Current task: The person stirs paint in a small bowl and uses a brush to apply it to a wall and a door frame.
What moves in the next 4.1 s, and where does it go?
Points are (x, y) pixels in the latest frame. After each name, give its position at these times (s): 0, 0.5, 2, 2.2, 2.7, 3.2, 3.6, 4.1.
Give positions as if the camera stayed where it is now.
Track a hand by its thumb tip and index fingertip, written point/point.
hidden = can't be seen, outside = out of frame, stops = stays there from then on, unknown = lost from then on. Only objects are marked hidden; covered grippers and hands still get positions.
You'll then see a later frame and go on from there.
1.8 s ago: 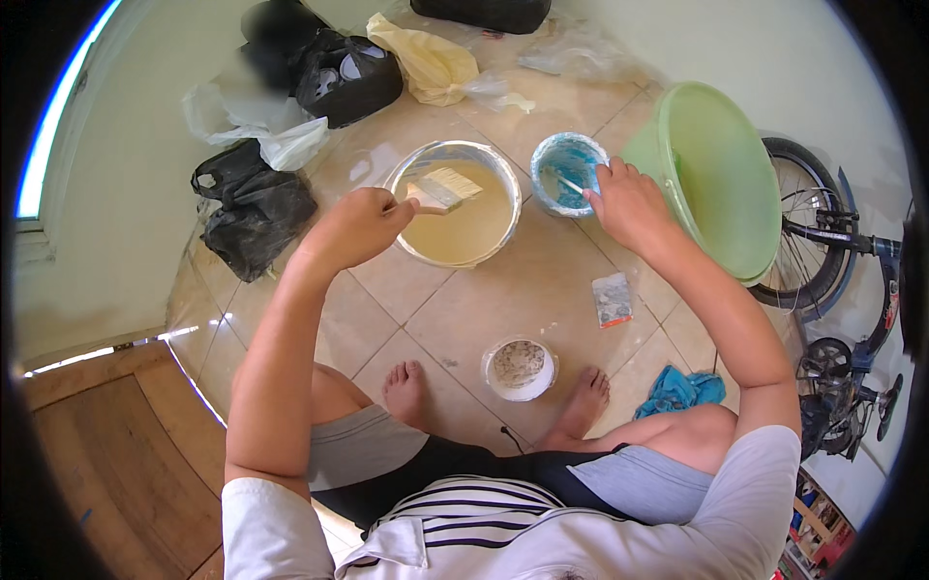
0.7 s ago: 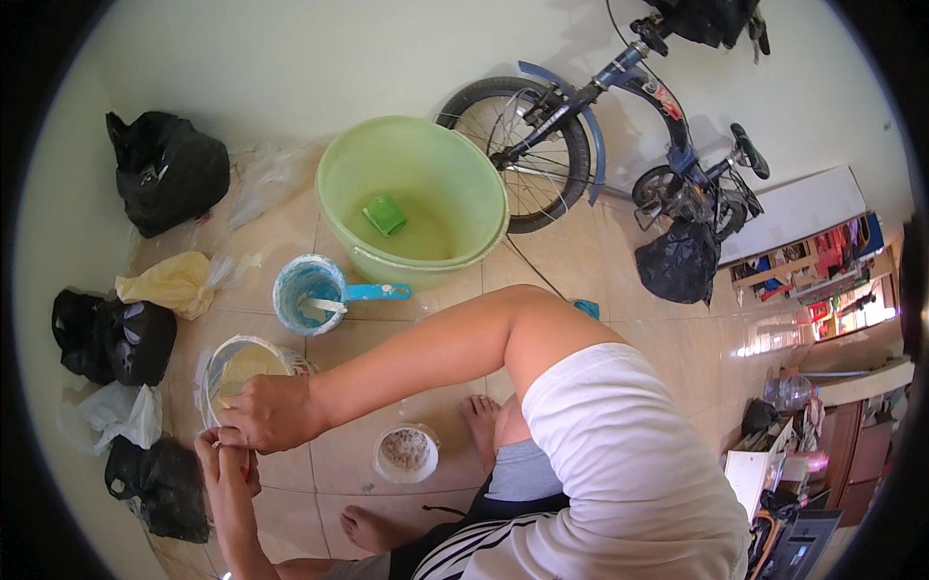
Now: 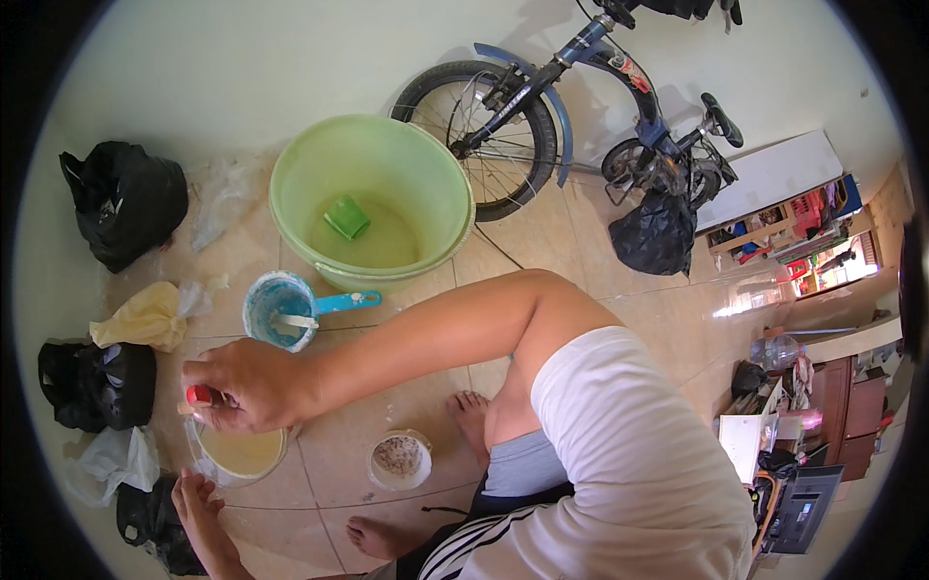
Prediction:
white bucket of cream paint: (242, 442) (235, 418) hidden hidden hidden hidden hidden hidden
wooden paintbrush with red tip: (199, 402) (287, 360) (894, 380) hidden hidden hidden hidden hidden
left hand: (183, 476)/(191, 473) (202, 456)/(212, 469) (122, 517)/(152, 505) unknown
right hand: (205, 421)/(205, 396) (311, 374)/(316, 353) unknown

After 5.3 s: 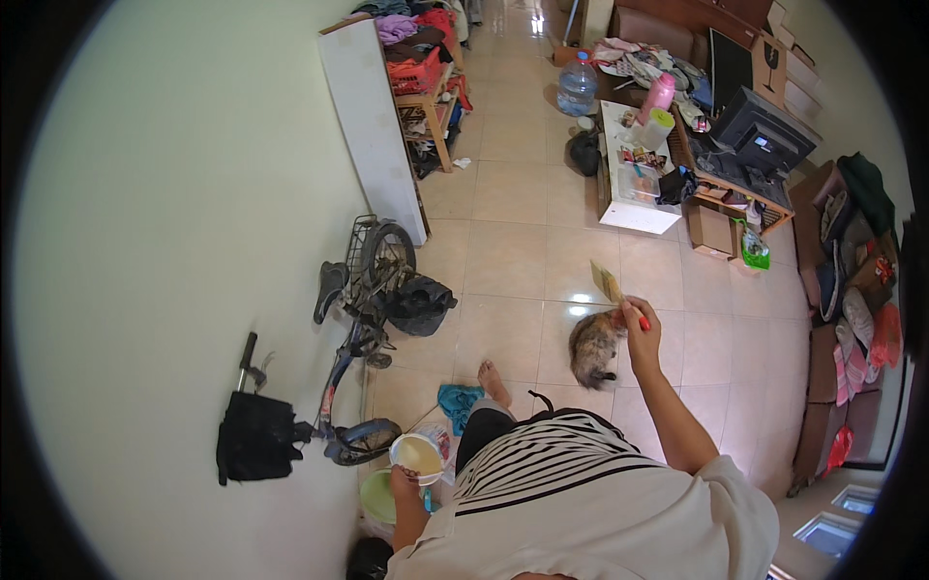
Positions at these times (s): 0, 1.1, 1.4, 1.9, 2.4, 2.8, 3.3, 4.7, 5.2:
white bucket of cream paint: (418, 457) (416, 212) (472, 84) (507, 15) outside outside outside outside outside
wooden paintbrush with red tip: (618, 296) (537, 49) (538, 13) outside outside outside outside outside outside
left hand: (396, 462)/(400, 466) (397, 208)/(398, 212) (457, 80)/(460, 85) (497, 10)/(497, 14) outside outside outside outside outside
right hand: (626, 303)/(623, 300) (543, 59)/(543, 54) (544, 19)/(542, 15) outside outside outside outside outside outside

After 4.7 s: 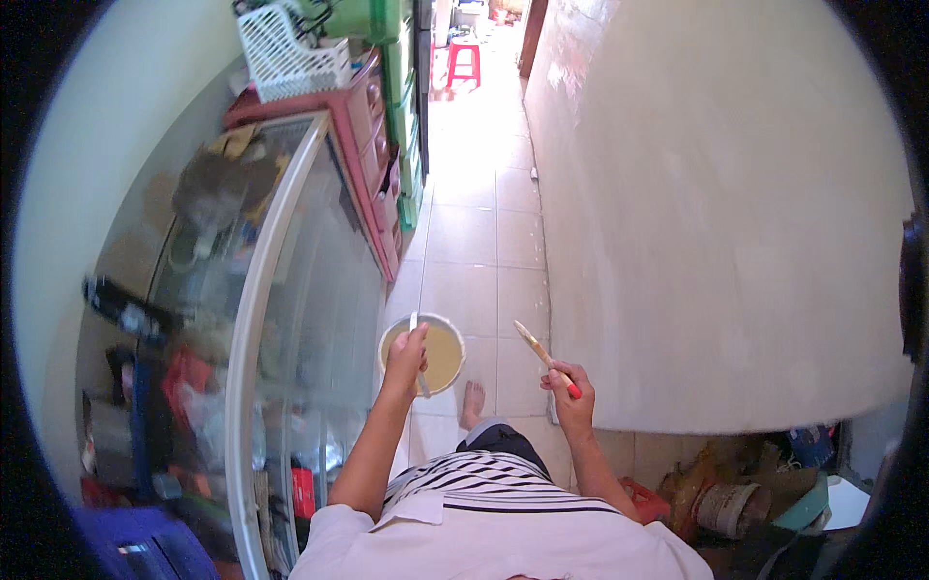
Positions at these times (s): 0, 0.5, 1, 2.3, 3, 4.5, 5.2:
white bucket of cream paint: (425, 354) (414, 223) (458, 114) (487, 34) (475, 13) (508, 12) (501, 9)
wooden paintbrush with red tip: (544, 355) (522, 183) (541, 109) (532, 37) (509, 13) (518, 5) (506, 2)
left hand: (422, 326)/(422, 339) (412, 197)/(414, 209) (455, 103)/(456, 112) (486, 30)/(485, 34) (475, 10)/(476, 12) (512, 8)/(511, 12) (512, 5)/(509, 8)
right hand: (554, 375)/(553, 368) (534, 193)/(532, 189) (545, 114)/(545, 114) (533, 39)/(534, 40) (512, 14)/(512, 14) (516, 4)/(518, 6) (506, 0)/(507, 3)

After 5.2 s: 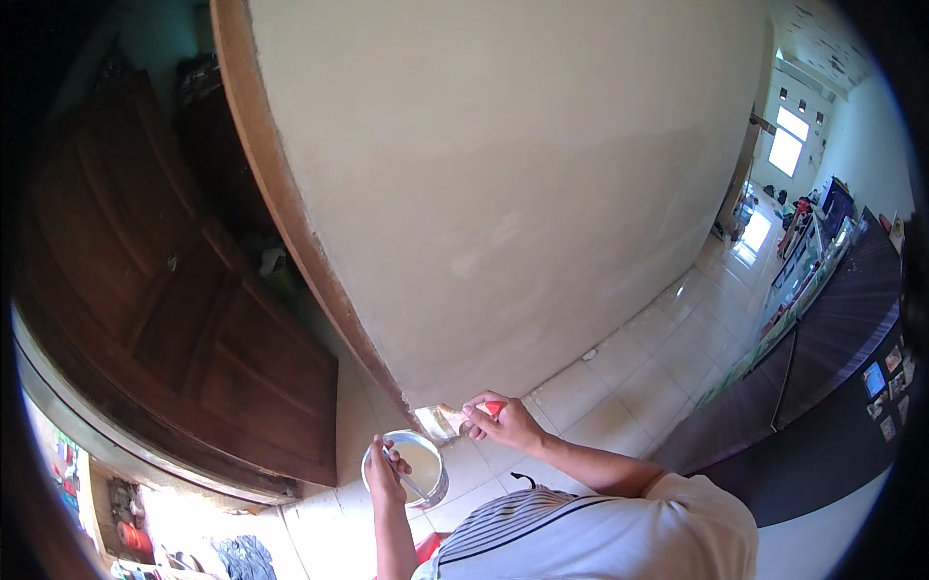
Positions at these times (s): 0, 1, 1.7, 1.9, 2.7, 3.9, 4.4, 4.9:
white bucket of cream paint: (408, 468) (495, 402) (500, 404) (501, 408) (500, 409) (513, 412) stops
wooden paintbrush with red tip: (457, 418) (530, 377) (496, 381) (494, 386) (495, 393) (525, 388) (533, 389) (534, 382)
left hand: (375, 437)/(389, 445) (449, 359)/(483, 375) (450, 343)/(490, 363) (452, 342)/(492, 363) (451, 340)/(492, 363) (459, 355)/(493, 375) stops
right hand: (470, 410)/(469, 410) (542, 368)/(539, 371) (489, 378)/(494, 383) (492, 381)/(488, 388) (491, 378)/(487, 386) (542, 369)/(538, 380) (562, 371)/(551, 382) (564, 367)/(556, 378)

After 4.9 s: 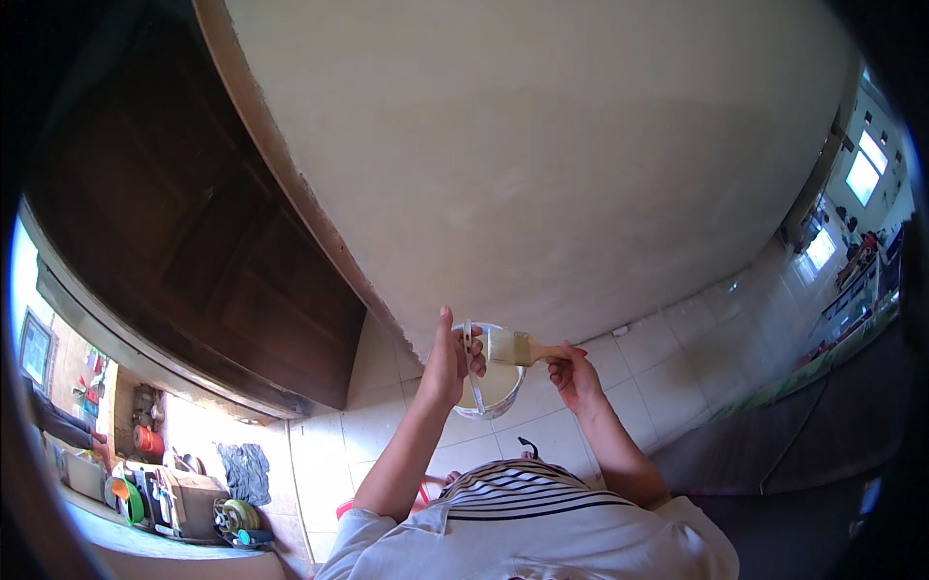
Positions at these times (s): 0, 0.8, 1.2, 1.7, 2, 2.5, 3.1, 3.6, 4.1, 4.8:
white bucket of cream paint: (485, 374) (448, 381) (428, 409) (408, 421) (409, 424) (408, 429) (411, 428) (420, 424) stops
wooden paintbrush with red tip: (533, 349) (537, 267) (505, 128) (605, 85) (613, 83) (437, 109) (619, 89) (520, 97) (647, 99) (649, 111)
left hand: (441, 308)/(480, 333) (388, 333)/(436, 348) (367, 368)/(407, 382) (343, 393)/(379, 404) (346, 394)/(381, 406) (342, 400)/(377, 412) (350, 397)/(383, 411) stops
right hand: (568, 342)/(557, 351) (582, 270)/(567, 274) (547, 133)/(533, 128) (632, 94)/(623, 92) (613, 90)/(621, 80) (449, 124)/(453, 110) (617, 100)/(625, 89) (537, 112)/(537, 102) (644, 111)/(650, 99) (661, 120)/(658, 116)

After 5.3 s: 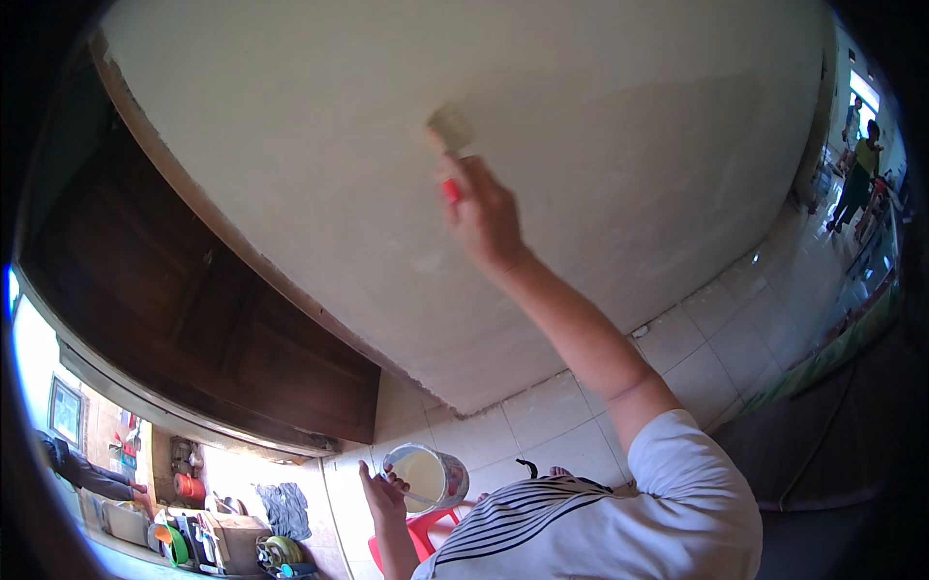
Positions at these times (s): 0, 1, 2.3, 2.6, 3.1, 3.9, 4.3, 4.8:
white bucket of cream paint: (424, 480) (388, 487) (295, 519) (262, 507) (229, 510) (198, 491) (184, 488) (182, 496)
wooden paintbrush with red tip: (451, 149) (398, 193) (272, 407) (245, 431) (219, 460) (206, 480) hidden hidden
left hand: (356, 463)/(388, 469) (350, 483)/(373, 482) (276, 540)/(291, 531) (244, 524)/(256, 514) (212, 513)/(229, 503) (181, 493)/(195, 484) (166, 481)/(178, 474) (163, 485)/(175, 479)
right hand: (449, 182)/(451, 154) (409, 203)/(409, 186) (271, 387)/(275, 392) (240, 411)/(245, 418) (212, 447)/(217, 449) (204, 480)/(208, 478) (201, 478)/(202, 480) (193, 483)/(196, 486)

